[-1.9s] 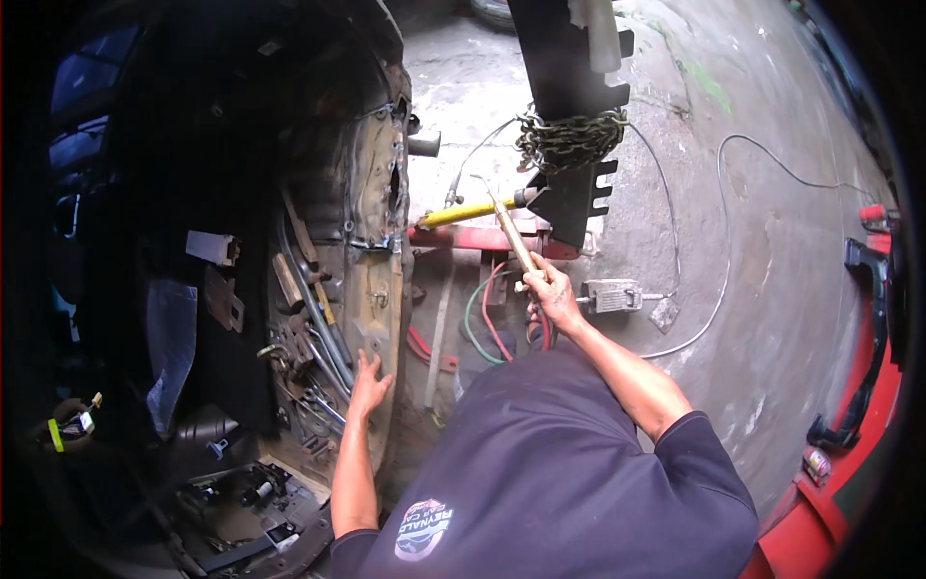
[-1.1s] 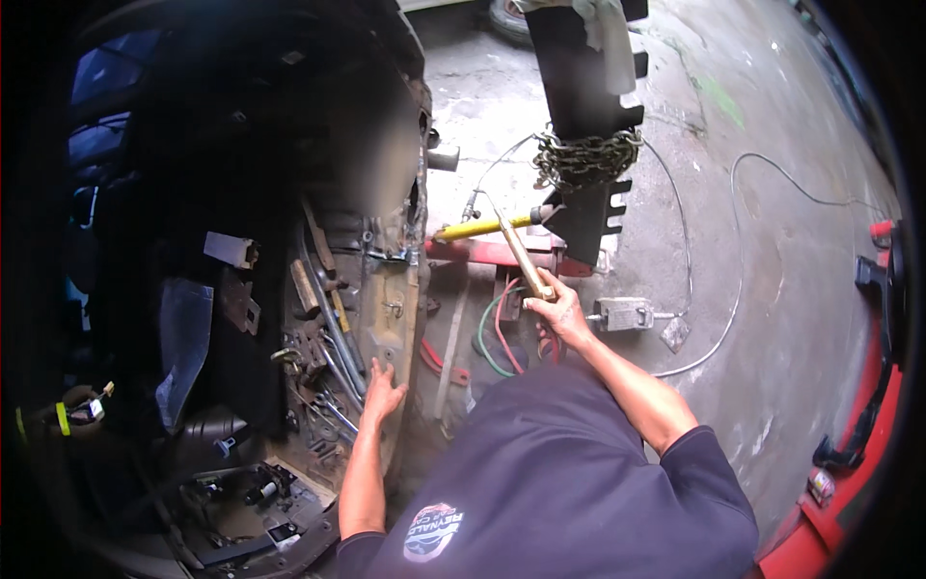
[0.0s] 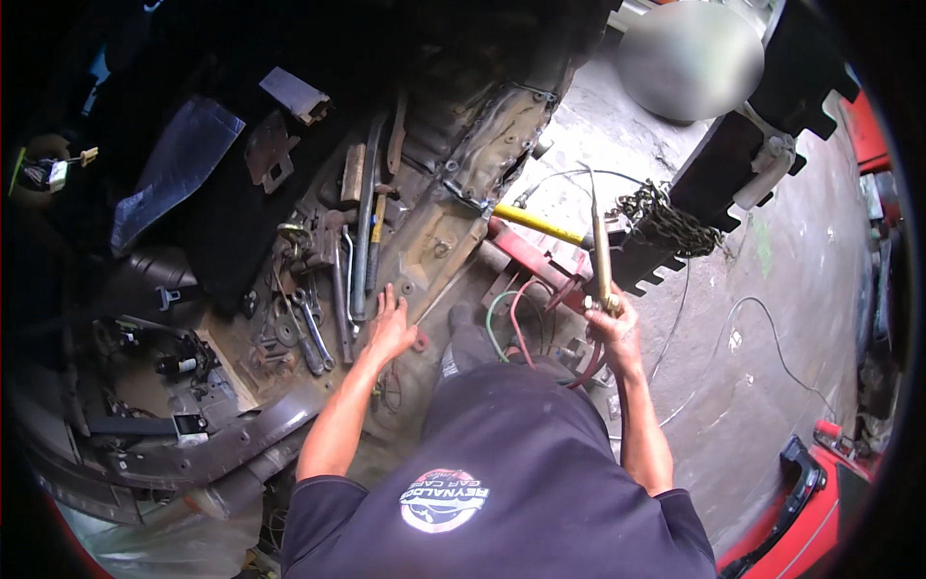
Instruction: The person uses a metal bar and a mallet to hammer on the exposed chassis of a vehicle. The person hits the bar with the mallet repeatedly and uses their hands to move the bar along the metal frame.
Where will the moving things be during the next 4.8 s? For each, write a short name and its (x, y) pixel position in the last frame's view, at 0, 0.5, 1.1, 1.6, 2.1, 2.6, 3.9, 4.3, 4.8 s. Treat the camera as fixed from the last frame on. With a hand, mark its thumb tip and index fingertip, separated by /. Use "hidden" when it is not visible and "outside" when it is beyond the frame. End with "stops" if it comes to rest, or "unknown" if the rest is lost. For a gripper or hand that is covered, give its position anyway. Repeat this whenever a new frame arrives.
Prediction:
brass gas welding torch: (602, 258) (561, 253) (546, 248) (529, 252) (506, 250) (482, 252) (465, 262) (459, 262) (452, 264)
red and green twin gas hose: (506, 321) (472, 301) (453, 290) (445, 294) (435, 286) (440, 279) (443, 287) stops
left hand: (414, 331)/(400, 298) (419, 325)/(409, 299) (417, 307)/(412, 289) (421, 293)/(416, 288) (493, 320)/(509, 341) (485, 329)/(495, 344) (479, 338)/(489, 345) (477, 338)/(486, 343) (472, 338)/(483, 341)
right hand: (588, 312)/(599, 278) (551, 323)/(563, 278) (531, 335)/(551, 285) (509, 325)/(539, 288) (495, 334)/(520, 292) (479, 338)/(503, 297) (470, 343)/(478, 316) (468, 343)/(474, 315) (464, 342)/(469, 315)

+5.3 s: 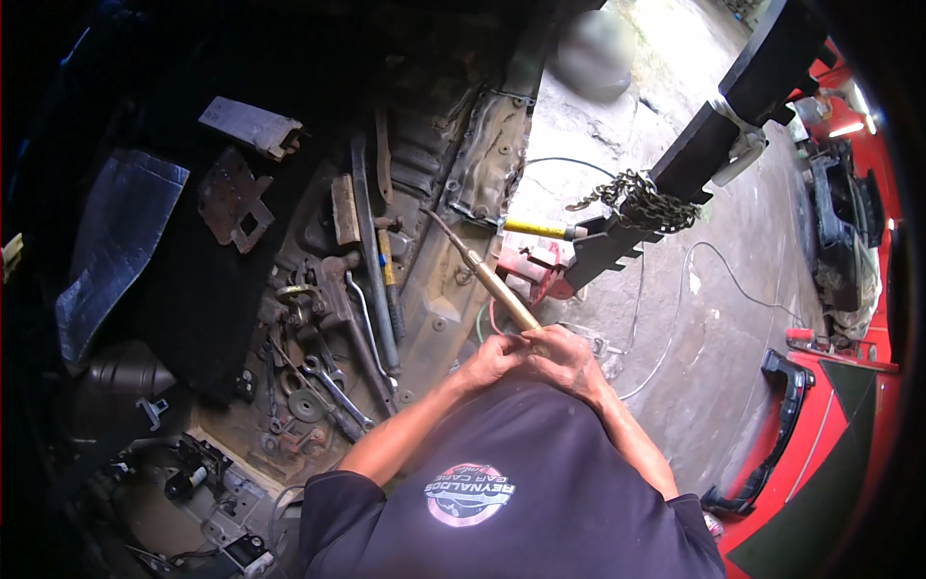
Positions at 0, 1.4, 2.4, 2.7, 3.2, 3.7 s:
brass gas welding torch: (498, 288) (575, 316) (646, 370) (646, 365) (601, 361) (635, 373)
red and green twin gas hose: (488, 317) (555, 343) (543, 374) (513, 410) (496, 461) (537, 474)
left hand: (527, 354)/(536, 352) (545, 377)/(545, 373) (570, 419)/(575, 407) (527, 432)/(519, 435) (456, 445)/(451, 446) (503, 458)/(500, 460)
right hand: (533, 361)/(530, 335) (581, 375)/(582, 354) (653, 393)/(645, 380) (652, 391)/(647, 373) (610, 404)/(606, 374) (651, 402)/(639, 376)

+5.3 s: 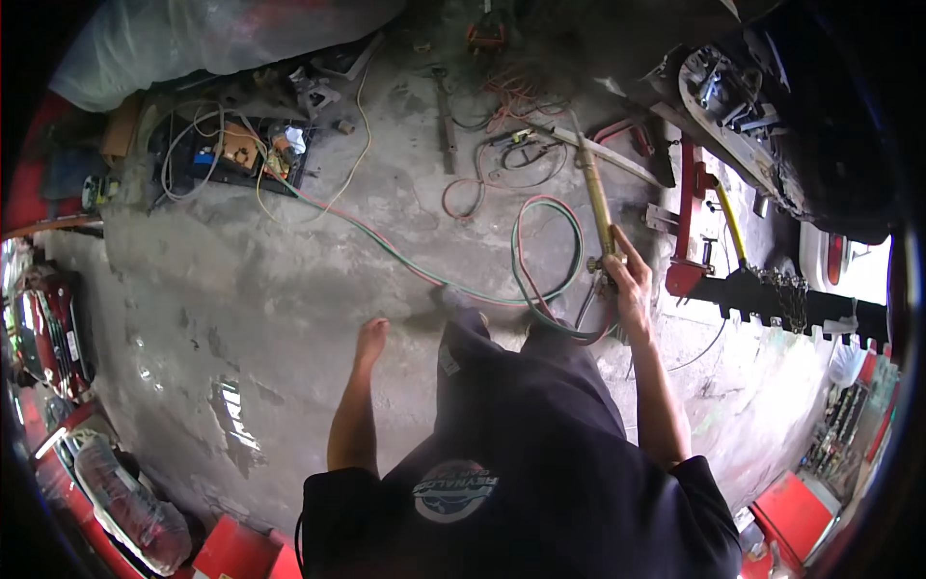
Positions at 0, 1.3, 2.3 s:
brass gas welding torch: (598, 203) (472, 162) (470, 151)
red and green twin gas hose: (538, 275) (504, 218) (474, 189)
left hand: (385, 322)/(384, 321) (352, 294)/(351, 296) (296, 220)/(295, 217)
right hand: (614, 256)/(619, 227) (483, 183)/(484, 171) (477, 158)/(482, 165)

